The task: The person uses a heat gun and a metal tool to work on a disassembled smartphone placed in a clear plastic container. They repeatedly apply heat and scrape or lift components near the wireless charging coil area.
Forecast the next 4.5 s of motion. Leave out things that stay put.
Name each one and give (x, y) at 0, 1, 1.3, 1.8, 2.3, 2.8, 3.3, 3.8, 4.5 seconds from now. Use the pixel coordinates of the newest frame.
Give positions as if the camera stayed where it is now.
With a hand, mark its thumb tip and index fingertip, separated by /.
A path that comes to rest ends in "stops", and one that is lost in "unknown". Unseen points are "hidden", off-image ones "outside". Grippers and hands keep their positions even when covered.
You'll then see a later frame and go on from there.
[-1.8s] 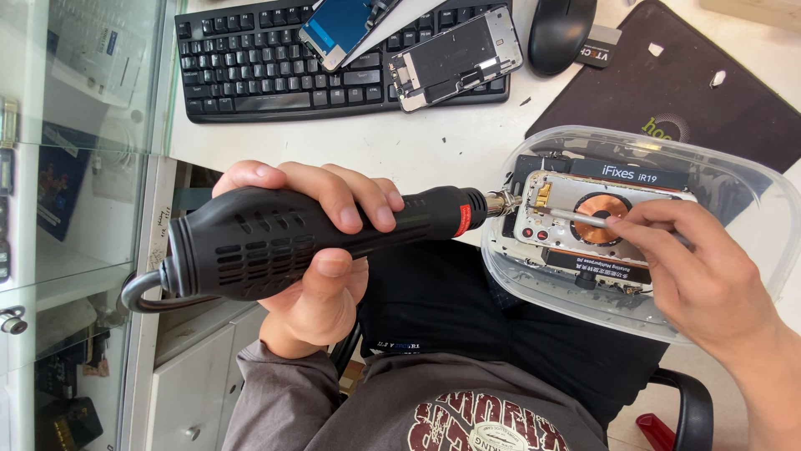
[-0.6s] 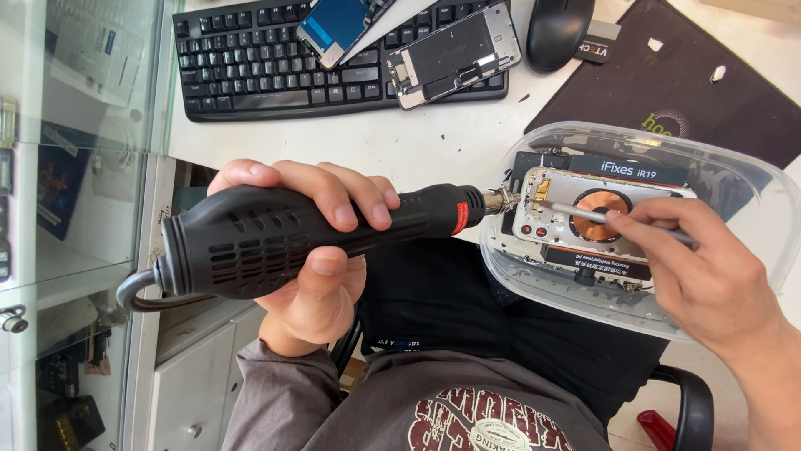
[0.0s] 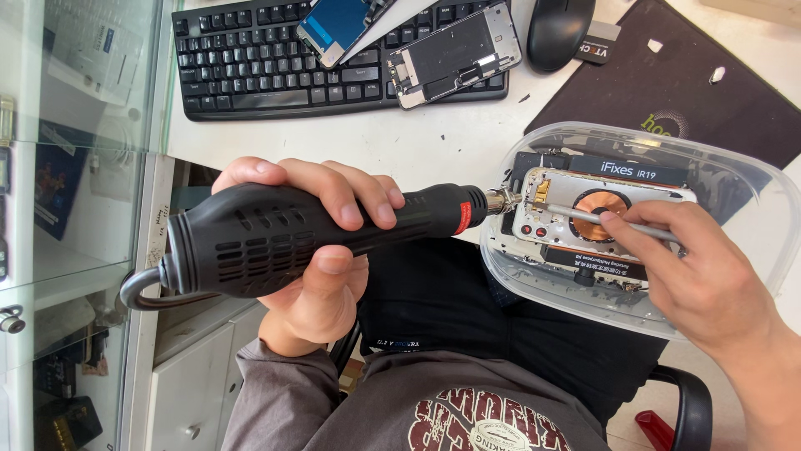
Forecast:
thin silver metal scraping tool: (608, 222) (614, 224) (609, 220) (608, 209) (609, 197) (602, 206) (612, 213) (612, 217) (607, 212)
right hand: (653, 249)/(610, 218) (655, 241)/(622, 217) (662, 243)/(621, 214) (674, 225)/(622, 202) (668, 206)/(617, 188) (662, 217)/(604, 197) (660, 226)/(605, 204) (649, 227)/(606, 213) (645, 229)/(591, 206)

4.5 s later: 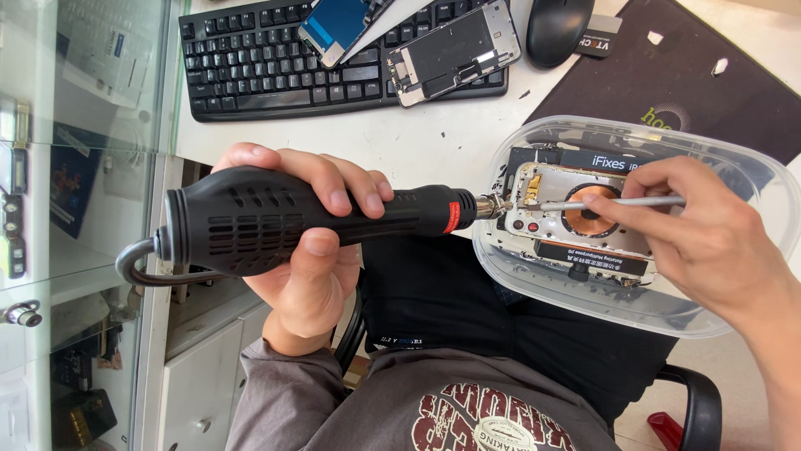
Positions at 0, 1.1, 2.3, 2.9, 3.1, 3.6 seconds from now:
left hand: (321, 228)/(271, 164) (324, 226)/(270, 160) (292, 230)/(246, 165) stops
right hand: (641, 221)/(586, 198) (639, 223)/(599, 199) (626, 219)/(616, 205) stops

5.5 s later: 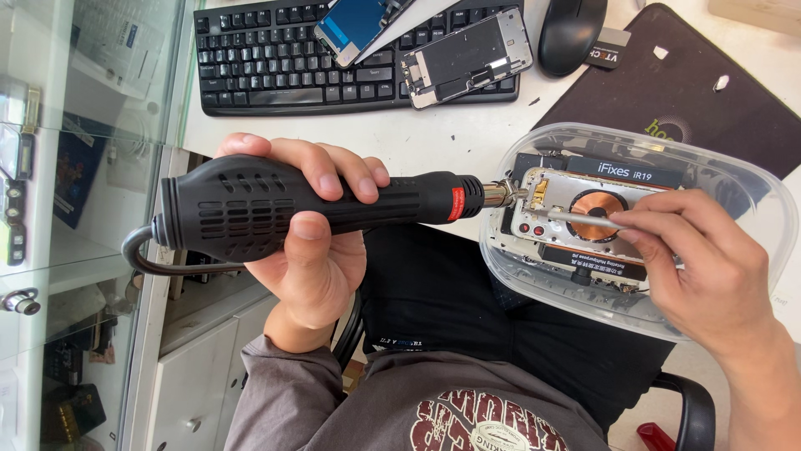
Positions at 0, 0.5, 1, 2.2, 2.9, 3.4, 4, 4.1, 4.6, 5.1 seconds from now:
black heat gun: hidden (325, 205) (322, 204) (328, 203) (353, 205) (349, 202) (356, 205) (356, 205) (357, 206) (364, 206)
thin silver metal scraping tool: (606, 223) (605, 221) (602, 215) (597, 197) (799, 271) (779, 269) (708, 275) (707, 276) (683, 268) (669, 262)
right hand: (635, 226)/(622, 213) (633, 228)/(623, 213) (640, 221)/(618, 205) (644, 202)/(610, 183) outside outside (705, 294)/(729, 295) (699, 297)/(727, 297) (662, 296)/(690, 297) (648, 295)/(666, 290)

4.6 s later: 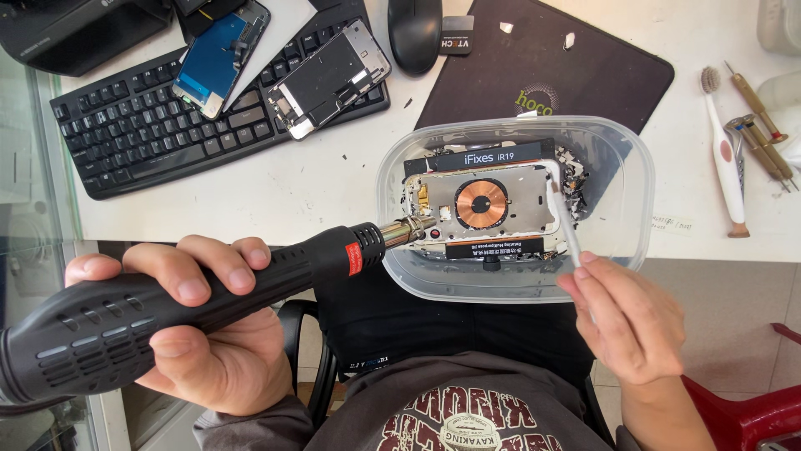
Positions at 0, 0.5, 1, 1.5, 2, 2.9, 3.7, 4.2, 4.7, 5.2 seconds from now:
black heat gun: (217, 297) (220, 298) (220, 294) (227, 291) (225, 287) (195, 295) (169, 313) (187, 313) (195, 317) (188, 317)
thin silver metal scraping tool: (571, 238) (558, 236) (690, 233) (665, 214) (654, 214) (625, 201) (531, 200) (521, 192) (509, 210) (513, 218)
left hand: (174, 329)/(130, 285) (178, 326)/(140, 282) (177, 332)/(133, 284) (178, 332)/(135, 280) (182, 327)/(139, 276) (161, 333)/(118, 275) (153, 347)/(93, 277) (175, 336)/(125, 268) (191, 333)/(135, 268) (187, 333)/(127, 275)
right hand: (563, 268)/(580, 265) (552, 270)/(559, 265) (729, 248)/(755, 222) (694, 218)/(727, 192) (685, 211)/(717, 185) (691, 187)/(684, 168) (551, 189)/(551, 174) (545, 184)/(537, 176) (536, 203)/(529, 190) (536, 215)/(532, 201)

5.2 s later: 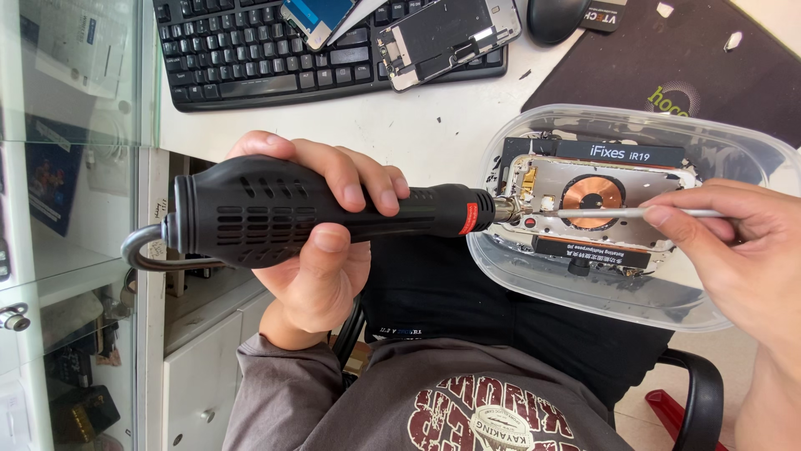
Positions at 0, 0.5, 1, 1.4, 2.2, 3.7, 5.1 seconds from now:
left hand: (336, 225)/(284, 155) (328, 225)/(278, 151) (304, 230)/(260, 157) (309, 229)/(263, 155) (314, 226)/(266, 154) stops
right hand: (652, 215)/(651, 199) (669, 208)/(663, 195) (661, 211)/(655, 193) (662, 209)/(656, 192) (656, 204)/(650, 190) (665, 227)/(665, 212) (656, 208)/(652, 195)

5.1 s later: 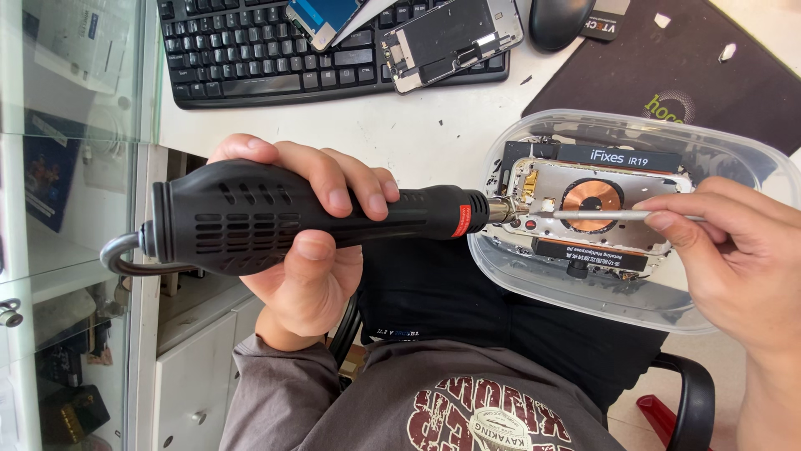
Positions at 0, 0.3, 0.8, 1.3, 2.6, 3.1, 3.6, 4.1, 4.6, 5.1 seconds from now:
thin silver metal scraping tool: (618, 215) (622, 219) (617, 218) (623, 218) (619, 196) (613, 197) (611, 200) (607, 210) (608, 202) (610, 208)
right hand: (654, 215)/(650, 202) (657, 218)/(649, 204) (650, 219)/(645, 204) (660, 218)/(651, 203) (645, 191)/(635, 180) (648, 191)/(639, 179) (644, 197)/(634, 180) (642, 212)/(637, 193) (637, 201)/(629, 187) (641, 204)/(634, 194)

